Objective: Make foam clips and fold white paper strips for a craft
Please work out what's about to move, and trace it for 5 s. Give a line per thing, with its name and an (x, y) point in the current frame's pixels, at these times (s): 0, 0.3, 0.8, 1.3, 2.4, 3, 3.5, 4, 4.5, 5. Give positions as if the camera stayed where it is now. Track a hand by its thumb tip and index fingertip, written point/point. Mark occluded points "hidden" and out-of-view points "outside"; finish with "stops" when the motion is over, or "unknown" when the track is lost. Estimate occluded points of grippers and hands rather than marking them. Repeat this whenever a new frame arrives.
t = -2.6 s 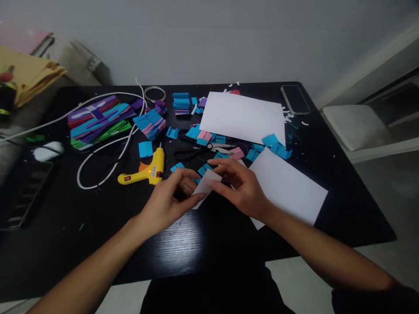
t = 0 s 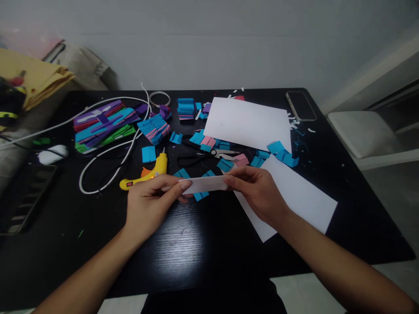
folded white paper strip: (204, 184) (204, 184) (203, 183) (203, 180) (210, 182) (200, 224) (204, 219) (202, 189) (199, 197) (199, 196)
left hand: (189, 181)/(189, 185) (188, 181)/(189, 186) (186, 179)/(188, 181) (187, 177)/(186, 178) (198, 188)/(195, 197) (205, 195)/(204, 200) (209, 197)/(206, 205) (206, 191)/(203, 199) (200, 192)/(196, 191) (200, 190)/(199, 190)
right hand: (223, 178)/(226, 176) (224, 179)/(226, 177) (221, 179)/(224, 176) (219, 180)/(220, 178) (226, 168)/(223, 171) (206, 203)/(208, 205) (209, 194)/(212, 195) (201, 210)/(204, 206) (212, 192)/(210, 184) (214, 188)/(216, 184)

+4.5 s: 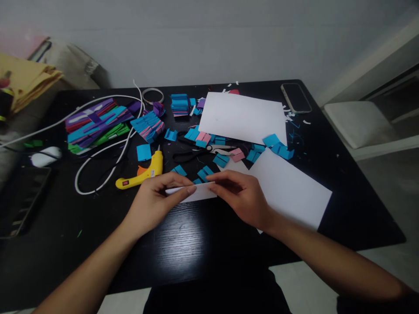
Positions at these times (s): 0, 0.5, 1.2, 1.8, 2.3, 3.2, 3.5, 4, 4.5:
folded white paper strip: (194, 193) (195, 192) (197, 191) (200, 187) (205, 179) (206, 172) (206, 173) (195, 204) (202, 228)
left hand: (196, 187)/(192, 187) (196, 186)/(195, 186) (195, 187)/(195, 185) (196, 186)/(196, 185) (192, 179)/(191, 180) (194, 180)/(192, 189) (192, 181)/(191, 190) (186, 182)/(186, 191) (202, 207)/(201, 216)
right hand: (208, 187)/(206, 179) (209, 183)/(212, 179) (210, 182)/(213, 179) (214, 177)/(216, 175) (220, 169)/(222, 167) (224, 163)/(227, 161) (224, 162)/(227, 161) (207, 206)/(206, 199) (205, 210)/(207, 209)

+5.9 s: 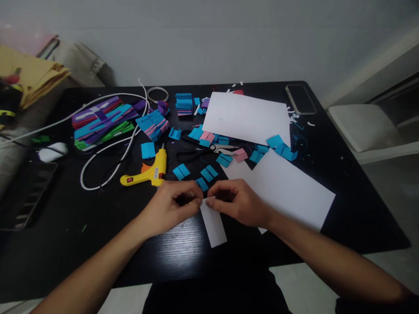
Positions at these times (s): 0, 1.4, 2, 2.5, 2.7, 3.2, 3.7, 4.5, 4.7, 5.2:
folded white paper strip: (213, 222) (204, 203) (229, 182) (216, 190) (209, 196) (205, 200) (206, 201) stops
blue foam clip: (201, 185) hidden (199, 186) (190, 175) (199, 179) (208, 187) stops
left hand: (199, 201)/(200, 206) (201, 182)/(199, 180) (197, 188)/(200, 181) (193, 183)/(192, 169) (199, 187)/(197, 175) (201, 187)/(201, 173) (201, 188)/(202, 180) (202, 190)/(201, 181) (203, 190)/(201, 180) (202, 191)/(197, 187)
right hand: (204, 206)/(208, 204) (210, 190)/(208, 176) (228, 168)/(226, 166) (222, 173)/(220, 172) (213, 182)/(214, 174) (213, 186)/(210, 177) (210, 190)/(209, 181) stops

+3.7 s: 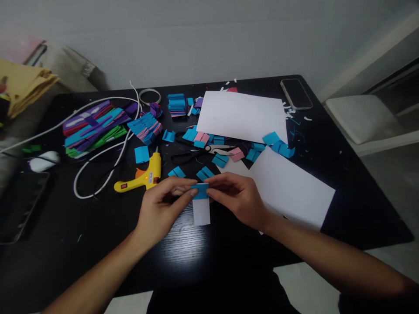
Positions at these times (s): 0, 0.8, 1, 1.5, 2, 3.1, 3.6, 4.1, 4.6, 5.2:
folded white paper strip: (201, 205) (202, 208) (202, 207) (202, 207) (202, 207) (201, 213) (205, 215) (204, 203) (207, 203) (205, 200)
left hand: (196, 192)/(197, 183) (197, 193)/(196, 184) (198, 193)/(196, 183) (197, 194)/(192, 191) (198, 194)/(195, 186) (195, 188)/(193, 182) (199, 192)/(196, 186) (202, 197)/(197, 192) (201, 201)/(201, 194) (197, 199)/(197, 187)
right hand: (205, 194)/(204, 184) (207, 193)/(204, 184) (206, 193)/(204, 185) (207, 193)/(204, 185) (207, 193)/(208, 187) (210, 206)/(198, 195) (203, 204)/(199, 202) (199, 205)/(205, 187) (198, 204)/(205, 187) (201, 203)/(202, 179)

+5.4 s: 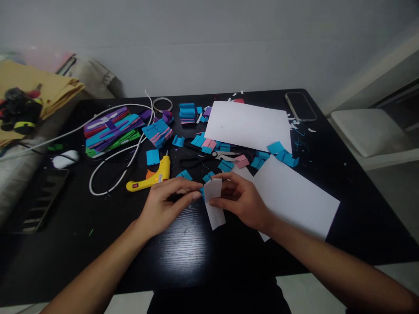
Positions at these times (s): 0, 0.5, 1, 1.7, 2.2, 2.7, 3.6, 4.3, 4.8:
folded white paper strip: (214, 204) (213, 205) (211, 202) (209, 203) (213, 191) (219, 186) (210, 195) (206, 194) (211, 199)
blue foam clip: (204, 193) (201, 193) (195, 201) stops
left hand: (200, 194)/(203, 189) (197, 189)/(196, 180) (205, 198)/(202, 198) (203, 195)/(202, 198) (198, 191)/(199, 194) (206, 198)/(205, 201) (206, 196)/(206, 199) (202, 194)/(202, 199) (204, 201)/(202, 206)
right hand: (209, 205)/(211, 181) (208, 205)/(213, 187) (206, 206)/(213, 195) (209, 202)/(211, 193) (214, 194)/(222, 172) (216, 188)/(220, 173) (211, 199)/(219, 183) (213, 196)/(214, 194) (210, 205)/(212, 203)

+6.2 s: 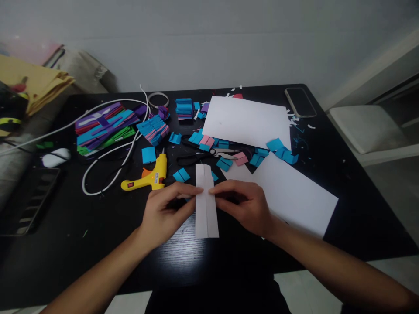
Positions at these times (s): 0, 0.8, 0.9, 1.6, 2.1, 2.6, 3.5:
folded white paper strip: (206, 201) (198, 194) (200, 197) (206, 201) (207, 203) (209, 203) (209, 207)
left hand: (198, 197)/(201, 193) (204, 193)/(190, 171) (203, 196)/(195, 173) (207, 199)/(204, 185) (206, 198)/(203, 190) (206, 196)/(206, 194) (205, 196)/(206, 195)

